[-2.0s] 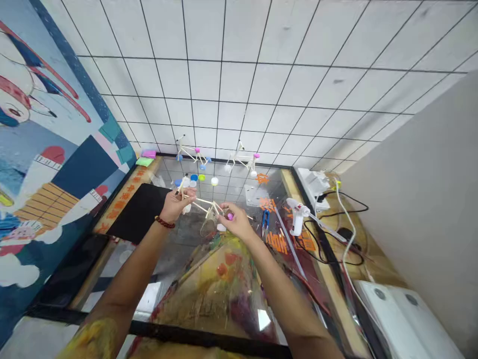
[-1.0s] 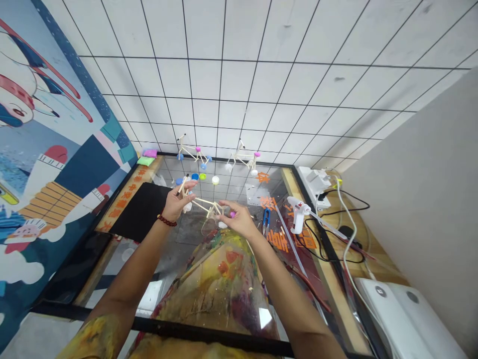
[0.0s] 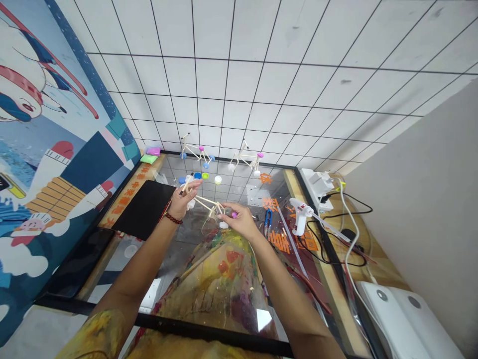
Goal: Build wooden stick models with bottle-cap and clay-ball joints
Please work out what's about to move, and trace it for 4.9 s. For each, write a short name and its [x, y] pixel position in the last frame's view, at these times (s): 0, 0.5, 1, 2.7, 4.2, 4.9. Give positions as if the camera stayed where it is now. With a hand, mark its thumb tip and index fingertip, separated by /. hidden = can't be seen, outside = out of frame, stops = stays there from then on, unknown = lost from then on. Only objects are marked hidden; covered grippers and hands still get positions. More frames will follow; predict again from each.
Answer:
left hand: [197, 191]/[199, 185] [197, 195]/[197, 184] [189, 189]/[195, 184] [180, 188]/[193, 188] [179, 184]/[192, 186] [182, 181]/[193, 177]

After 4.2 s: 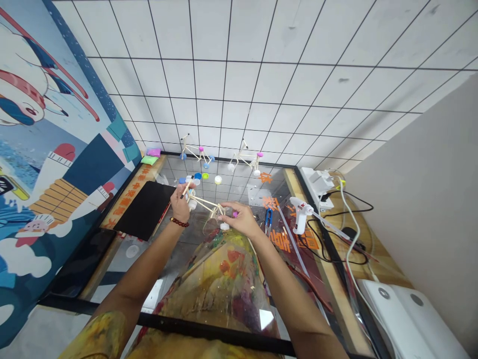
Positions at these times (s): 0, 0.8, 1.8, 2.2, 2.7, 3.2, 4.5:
left hand: [179, 184]/[192, 186] [182, 182]/[193, 178] [194, 217]/[202, 192] [196, 219]/[199, 194] [198, 218]/[199, 201] [198, 218]/[198, 200] [197, 217]/[196, 197]
right hand: [219, 217]/[220, 206] [221, 213]/[220, 203] [222, 211]/[221, 203] [222, 215]/[222, 203] [223, 214]/[223, 204] [227, 215]/[226, 205] [229, 212]/[229, 199]

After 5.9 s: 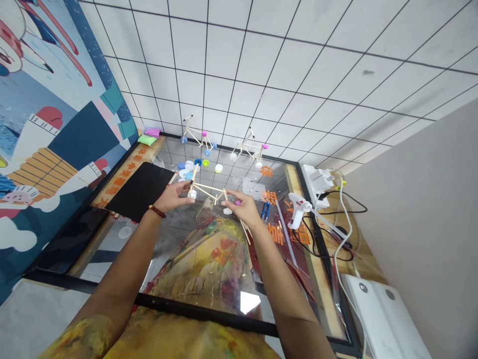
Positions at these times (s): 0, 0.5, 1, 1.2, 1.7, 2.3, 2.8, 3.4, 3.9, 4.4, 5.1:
small pink clay piece: [238, 201] [238, 202] hidden hidden hidden [249, 197] [241, 202] stops
right hand: [223, 202]/[223, 191] [222, 202]/[223, 192] [244, 187]/[238, 182] [248, 185]/[240, 183] [243, 187]/[237, 183] [236, 191]/[235, 186] [225, 201]/[226, 192] stops

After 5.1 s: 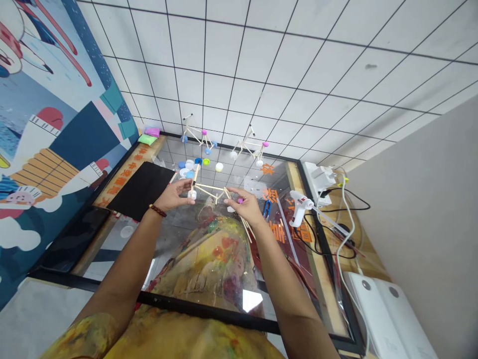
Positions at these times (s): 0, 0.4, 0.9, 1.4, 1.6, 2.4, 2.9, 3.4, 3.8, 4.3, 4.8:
left hand: [194, 203]/[195, 180] [195, 204]/[195, 180] [195, 200]/[197, 184] [195, 200]/[196, 181] [195, 200]/[195, 181] [194, 197]/[195, 180] [195, 199]/[195, 183] [195, 201]/[196, 183] [195, 201]/[195, 184] [194, 201]/[195, 181] [203, 192]/[201, 175]

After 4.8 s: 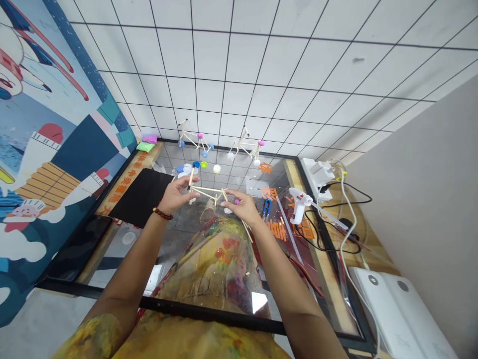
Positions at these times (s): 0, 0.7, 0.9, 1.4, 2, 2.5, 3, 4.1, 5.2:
small pink clay piece: [237, 201] [237, 201] [236, 201] [238, 201] [238, 200] [239, 199] [243, 197] [248, 248] hidden
left hand: [200, 195]/[198, 179] [201, 187]/[199, 188] [200, 187]/[198, 188] [202, 185]/[199, 187] [203, 184]/[201, 183] [202, 188]/[200, 179] [186, 188]/[186, 171] [249, 263]/[249, 260] [198, 207]/[185, 179]
right hand: [222, 202]/[222, 192] [221, 203]/[222, 194] [221, 203]/[222, 194] [222, 202]/[223, 193] [223, 200]/[225, 189] [224, 199]/[225, 188] [231, 192]/[230, 186] unknown

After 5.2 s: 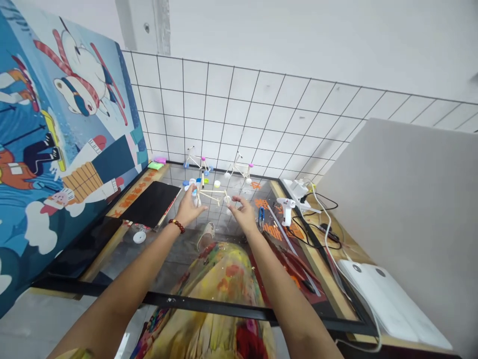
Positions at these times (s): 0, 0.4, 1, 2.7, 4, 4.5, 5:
white hot glue gun: [287, 207] [287, 207] [287, 207] [290, 206] [254, 183] stops
left hand: [207, 207]/[196, 183] [204, 204]/[199, 191] [205, 203]/[201, 192] [205, 202]/[203, 194] stops
right hand: [229, 203]/[232, 198] [229, 204]/[228, 202] [229, 206]/[228, 202] [281, 208]/[287, 209] [250, 189]/[253, 183] stops

